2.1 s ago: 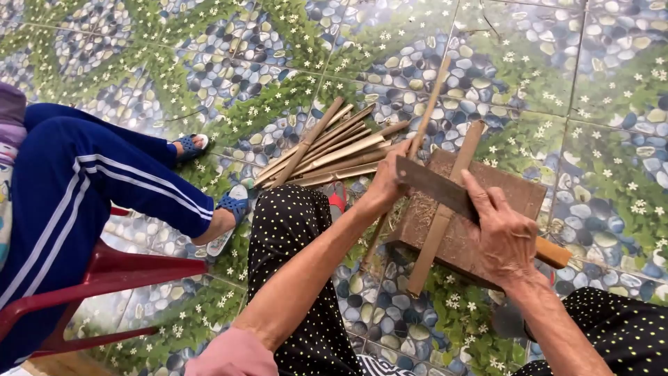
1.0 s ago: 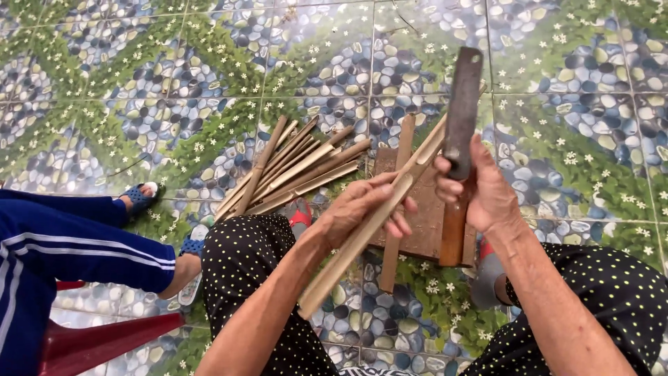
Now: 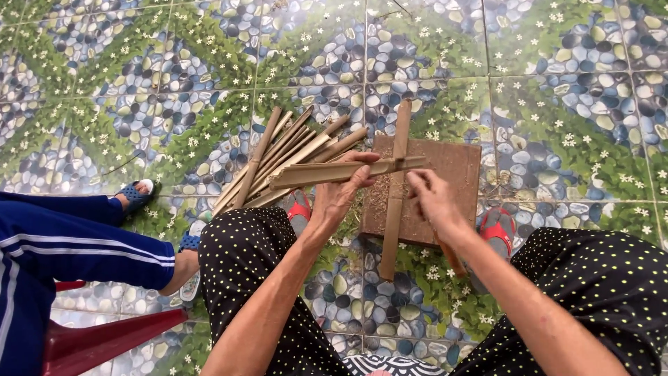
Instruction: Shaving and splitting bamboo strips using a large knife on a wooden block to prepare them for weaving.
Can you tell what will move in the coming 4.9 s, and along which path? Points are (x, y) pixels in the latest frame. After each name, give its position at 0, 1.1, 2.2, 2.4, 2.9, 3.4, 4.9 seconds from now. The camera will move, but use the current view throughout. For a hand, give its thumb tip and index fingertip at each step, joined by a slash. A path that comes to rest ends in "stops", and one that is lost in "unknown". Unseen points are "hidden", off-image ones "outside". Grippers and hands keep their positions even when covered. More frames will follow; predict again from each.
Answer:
large knife with orange wooden handle: (433, 217) (453, 165) (440, 162) (437, 166) (483, 124) (448, 157) (486, 133)
split bamboo strip: (353, 170) (409, 206) (382, 184) (379, 186) (380, 202) (376, 192) (382, 200)
left hand: (372, 162)/(379, 154) (402, 190)/(403, 171) (393, 188)/(398, 158) (390, 190)/(398, 158) (390, 209)/(401, 174) (381, 199)/(391, 164) (391, 193)/(399, 167)
right hand: (407, 177)/(407, 179) (425, 156)/(424, 159) (423, 158)/(426, 132) (417, 163)/(417, 140) (475, 119)/(474, 109) (427, 152)/(429, 135) (467, 129)/(472, 113)

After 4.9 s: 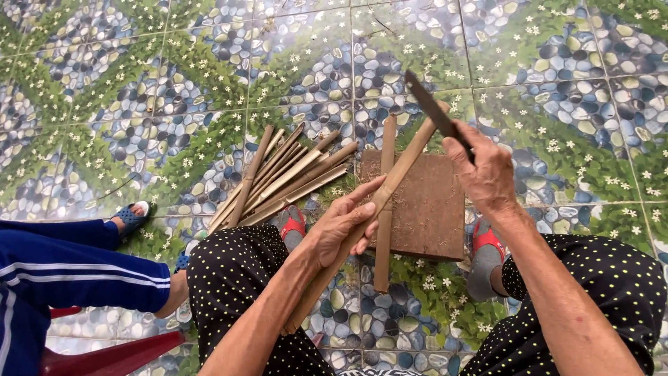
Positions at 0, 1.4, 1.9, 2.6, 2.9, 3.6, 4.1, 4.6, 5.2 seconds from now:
large knife with orange wooden handle: (463, 144) (455, 156) (470, 169) (433, 201) (435, 205) (400, 234) (398, 234) (393, 217) (403, 218)
split bamboo strip: (367, 213) (376, 215) (384, 193) (351, 187) (350, 179) (360, 192) (374, 195) stops
left hand: (375, 206)/(383, 180) (386, 219)/(396, 184) (379, 212)/(394, 172) (365, 184)/(368, 171) (351, 175)/(351, 158) (336, 183)/(329, 172) (352, 196)/(344, 185) stops
right hand: (445, 141)/(449, 125) (438, 141)/(435, 155) (458, 143)/(462, 153) (425, 185)/(426, 181) (431, 188)/(429, 188) (386, 224)/(379, 195) (390, 245)/(391, 218) (399, 238)/(396, 218) (406, 224)/(403, 217)

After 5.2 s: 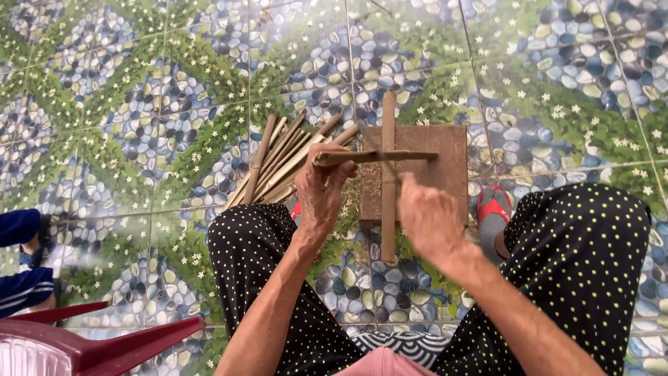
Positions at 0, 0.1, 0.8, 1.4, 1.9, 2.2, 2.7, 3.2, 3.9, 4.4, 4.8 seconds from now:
large knife with orange wooden handle: (402, 184) (411, 183) (433, 179) (414, 181) (432, 177) (410, 182) (428, 183) (439, 177) (444, 178) stops
split bamboo strip: (376, 157) (375, 157) (373, 158) (357, 156) (363, 157) (367, 158) (372, 162) (369, 164) (369, 162) (370, 163) (368, 158)
left hand: (348, 157)/(345, 150) (348, 158)/(344, 152) (348, 158)/(343, 153) (335, 147)/(323, 146) (340, 150)/(334, 141) (343, 154)/(340, 145) (349, 160)/(346, 154) (350, 164)/(347, 157) (346, 160)/(344, 154) (349, 162)/(349, 157) (351, 157)/(349, 145)
right hand: (405, 189)/(403, 184) (414, 198)/(413, 191) (431, 198)/(434, 198) (419, 193)/(417, 193) (424, 186)/(426, 190) (411, 190)/(412, 185) (428, 197)/(428, 193) (434, 192)/(436, 191) (440, 190)/(440, 188) (443, 186)/(444, 183) (440, 169)/(446, 158)

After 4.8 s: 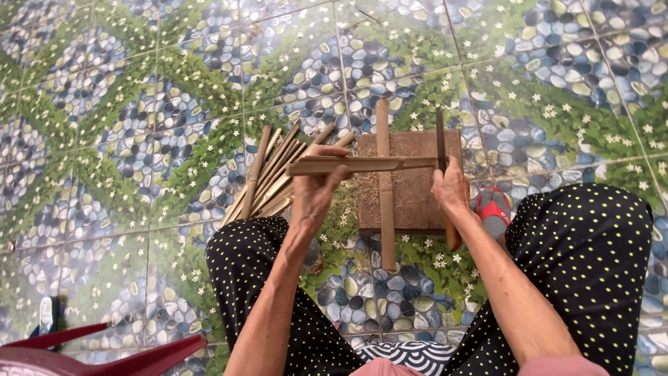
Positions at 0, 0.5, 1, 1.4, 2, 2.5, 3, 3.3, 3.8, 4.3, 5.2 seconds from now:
large knife with orange wooden handle: (445, 175) (410, 190) (395, 174) (416, 172) (435, 172) (438, 181) (426, 188) (406, 186) (425, 182) (407, 179) (422, 184)
split bamboo strip: (365, 164) (355, 157) (339, 162) (396, 168) (392, 157) (352, 152) (345, 155) (344, 154) (351, 156) (351, 158) (352, 162)
left hand: (348, 164)/(345, 152) (344, 157)/(335, 144) (314, 138)/(316, 132) (384, 191)/(389, 157) (378, 171)/(373, 169) (332, 150)/(328, 148) (328, 151)/(323, 149) (328, 151)/(322, 149) (337, 153)/(334, 148) (336, 157)/(335, 150) (347, 160)/(343, 157)
right hand: (437, 170)/(443, 159) (407, 177)/(400, 176) (375, 188)/(382, 177) (399, 156)/(408, 159) (424, 147)/(427, 153) (434, 171)/(439, 169) (426, 171)/(424, 176) (404, 169)/(407, 175) (425, 165)/(424, 171) (403, 163)/(403, 171) (421, 165)/(416, 174)

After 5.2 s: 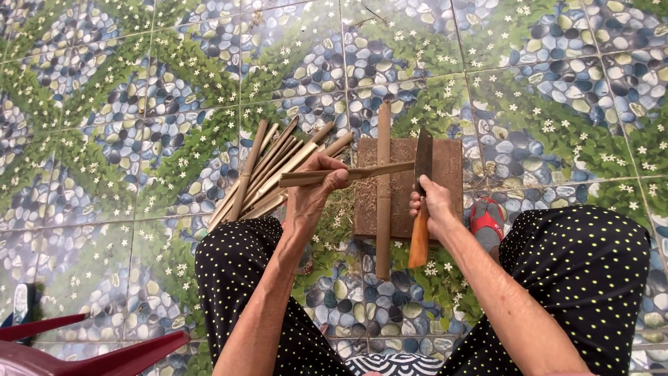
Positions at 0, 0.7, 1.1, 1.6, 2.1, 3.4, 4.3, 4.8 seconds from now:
large knife with orange wooden handle: (422, 196) (431, 199) (431, 201) (414, 200) (408, 198) (393, 198) (377, 201) (420, 199)
left hand: (350, 172)/(346, 167) (332, 160)/(323, 160) (329, 157)/(315, 152) (331, 158)/(318, 158) (332, 159)/(318, 159) (332, 159)/(320, 162) (334, 159)/(320, 164) (328, 157)/(316, 160)
right hand: (422, 176)/(416, 185) (429, 181)/(423, 191) (431, 182)/(425, 191) (411, 178)/(407, 190) (406, 178)/(404, 187) (387, 175)/(388, 189) (369, 178)/(372, 194) (418, 179)/(415, 191)

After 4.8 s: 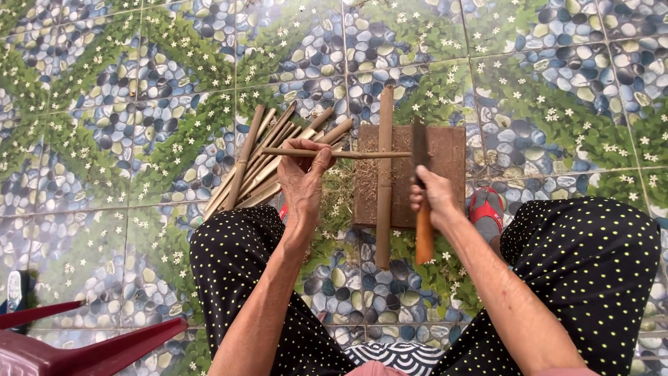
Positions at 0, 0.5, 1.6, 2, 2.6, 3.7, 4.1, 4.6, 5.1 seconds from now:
large knife with orange wooden handle: (422, 188) (399, 186) (406, 183) (427, 185) (402, 188) (443, 185) (429, 191) (404, 192) (394, 191)
split bamboo strip: (347, 155) (346, 153) (358, 157) (363, 160) (363, 158) (367, 160) (360, 158) (353, 154) (361, 194)
left hand: (329, 143)/(316, 147) (327, 140)/(314, 144) (343, 157)/(343, 152) (354, 165)/(356, 160) (356, 166)/(359, 160) (356, 167)/(361, 161) (356, 162)/(358, 157) (346, 154)/(343, 145) (337, 144)/(339, 138)
right hand: (420, 167)/(416, 179) (393, 164)/(391, 181) (400, 164)/(399, 178) (423, 162)/(419, 177) (395, 165)/(395, 184) (444, 164)/(438, 177) (428, 167)/(423, 183) (395, 171)/(398, 186) (371, 207)/(378, 200)

